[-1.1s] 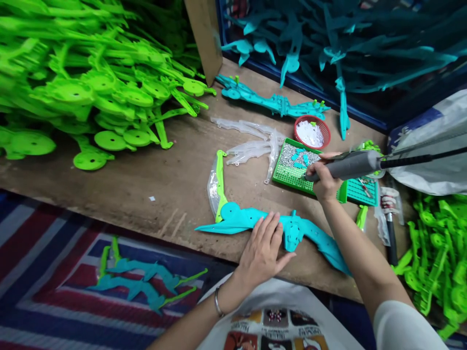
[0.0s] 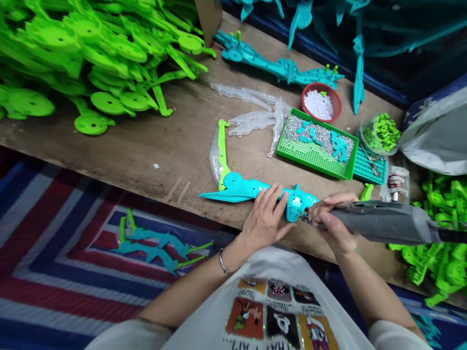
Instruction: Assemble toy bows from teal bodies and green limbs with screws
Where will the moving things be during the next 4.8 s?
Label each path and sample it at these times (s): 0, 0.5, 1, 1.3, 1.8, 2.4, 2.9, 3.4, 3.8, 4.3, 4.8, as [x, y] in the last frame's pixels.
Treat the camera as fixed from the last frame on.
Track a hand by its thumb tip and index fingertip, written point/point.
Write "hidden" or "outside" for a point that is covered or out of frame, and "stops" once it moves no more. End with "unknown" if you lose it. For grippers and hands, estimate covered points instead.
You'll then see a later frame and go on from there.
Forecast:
grey hanging electric screwdriver: [379, 223] [374, 228] [351, 212] [392, 141] [351, 112] [357, 150] [312, 170] [347, 118] [336, 112] [298, 149] [287, 156]
teal toy bow with green limbs: [296, 203] [295, 204] [294, 202] [302, 198] [305, 197] [303, 197] [302, 196] [306, 195] [304, 197] [299, 191] [303, 194]
left hand: [292, 223]/[290, 193] [292, 222]/[290, 193] [292, 223]/[289, 194] [300, 218]/[300, 193] [300, 217]/[305, 198] [298, 218]/[306, 203] [299, 218]/[305, 206] [297, 216]/[307, 200] [298, 216]/[307, 201] [299, 219]/[305, 207] [298, 217]/[304, 207]
right hand: [323, 214]/[330, 203] [318, 217]/[327, 208] [309, 218]/[311, 205] [337, 143]/[341, 143] [316, 124]/[322, 121] [307, 163]/[314, 151] [278, 185]/[283, 175] [315, 124]/[321, 120] [310, 123]/[316, 120] [273, 167]/[278, 154] [260, 175]/[265, 164]

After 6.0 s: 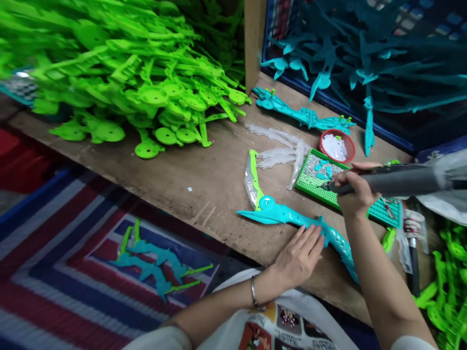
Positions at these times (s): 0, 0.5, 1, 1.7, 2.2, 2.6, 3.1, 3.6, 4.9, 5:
grey hanging electric screwdriver: [390, 180] [307, 187] [324, 186] [404, 222] stops
teal toy bow with green limbs: [320, 232] [315, 227] [319, 228] [321, 235] [350, 251] [355, 245] [354, 236] [347, 241] [322, 241] [318, 238]
left hand: [321, 257]/[325, 237] [317, 257]/[323, 244] [317, 255]/[323, 244] [256, 221]/[265, 208] [263, 224]/[272, 211] [265, 215]/[272, 202] [262, 207]/[266, 191] [291, 232]/[309, 218] [299, 229]/[311, 222] [298, 228]/[308, 222]
right hand: [348, 173]/[352, 173] [271, 193]/[275, 185] [286, 190]/[290, 182] unknown

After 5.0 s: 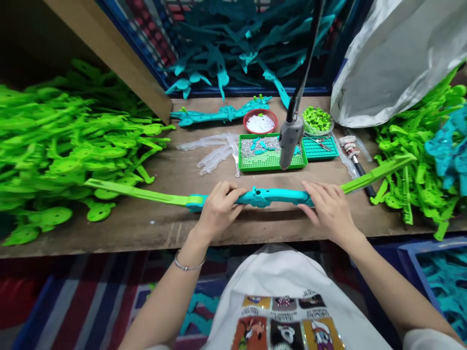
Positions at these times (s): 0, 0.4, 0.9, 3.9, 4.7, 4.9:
teal toy bow with green limbs: [258, 197] [258, 204] [256, 204] [269, 214] [255, 219] [254, 219]
left hand: [244, 200]/[248, 191] [278, 211]/[272, 197] [279, 205]/[273, 202] [187, 205]/[193, 209] [204, 218]/[215, 217] [200, 216]/[213, 215]
right hand: [304, 204]/[303, 185] [294, 208]/[288, 199] [337, 218]/[354, 213] [264, 201]/[262, 189] [161, 207]/[180, 197] [161, 198]/[181, 191]

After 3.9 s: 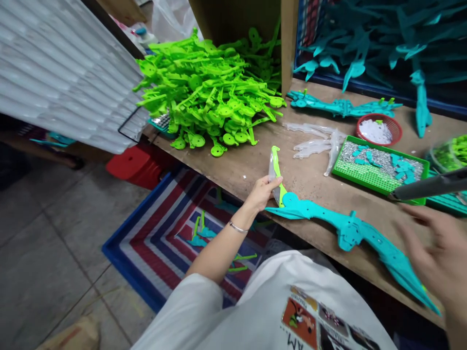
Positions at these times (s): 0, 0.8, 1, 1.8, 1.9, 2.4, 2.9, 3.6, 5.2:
teal toy bow with green limbs: [350, 230] [345, 230] [344, 229] [327, 224] [323, 220] [331, 217] [333, 209] [351, 212] [351, 212]
left hand: [285, 179]/[281, 183] [299, 200]/[301, 201] [297, 196]/[301, 199] [293, 186]/[288, 182] [291, 183]/[286, 181] [381, 280]/[369, 276] [394, 274]/[376, 261] [348, 252]/[362, 249] [335, 246]/[350, 246]
right hand: [379, 222]/[376, 208] [271, 171]/[281, 168] [273, 163]/[283, 164] [287, 178]/[286, 174] [324, 195]/[316, 187] [410, 305]/[401, 282] [415, 311]/[408, 282] outside/[460, 247] [426, 133]/[427, 130]

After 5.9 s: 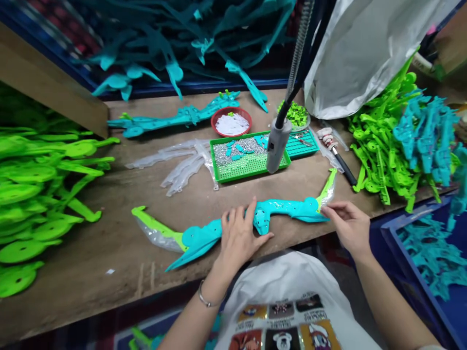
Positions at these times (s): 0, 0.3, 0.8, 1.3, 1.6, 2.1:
teal toy bow with green limbs: [261, 217] [268, 222] [268, 222] [267, 221] [259, 218] [249, 225]
left hand: [270, 231]/[256, 199] [277, 238]/[260, 206] [276, 240]/[260, 207] [275, 236]/[260, 207] [269, 231]/[257, 202] [257, 239]/[246, 201]
right hand: [324, 210]/[327, 207] [302, 207]/[302, 206] [296, 207]/[296, 209] [295, 215]/[293, 210] [319, 227]/[318, 210] [320, 231]/[328, 221]

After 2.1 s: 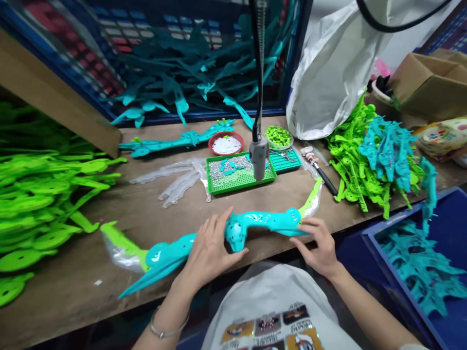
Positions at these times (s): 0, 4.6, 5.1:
teal bow body half with wires: [430, 193] [427, 189] outside
right hand: [300, 236]/[305, 225] [447, 178]/[448, 181] outside

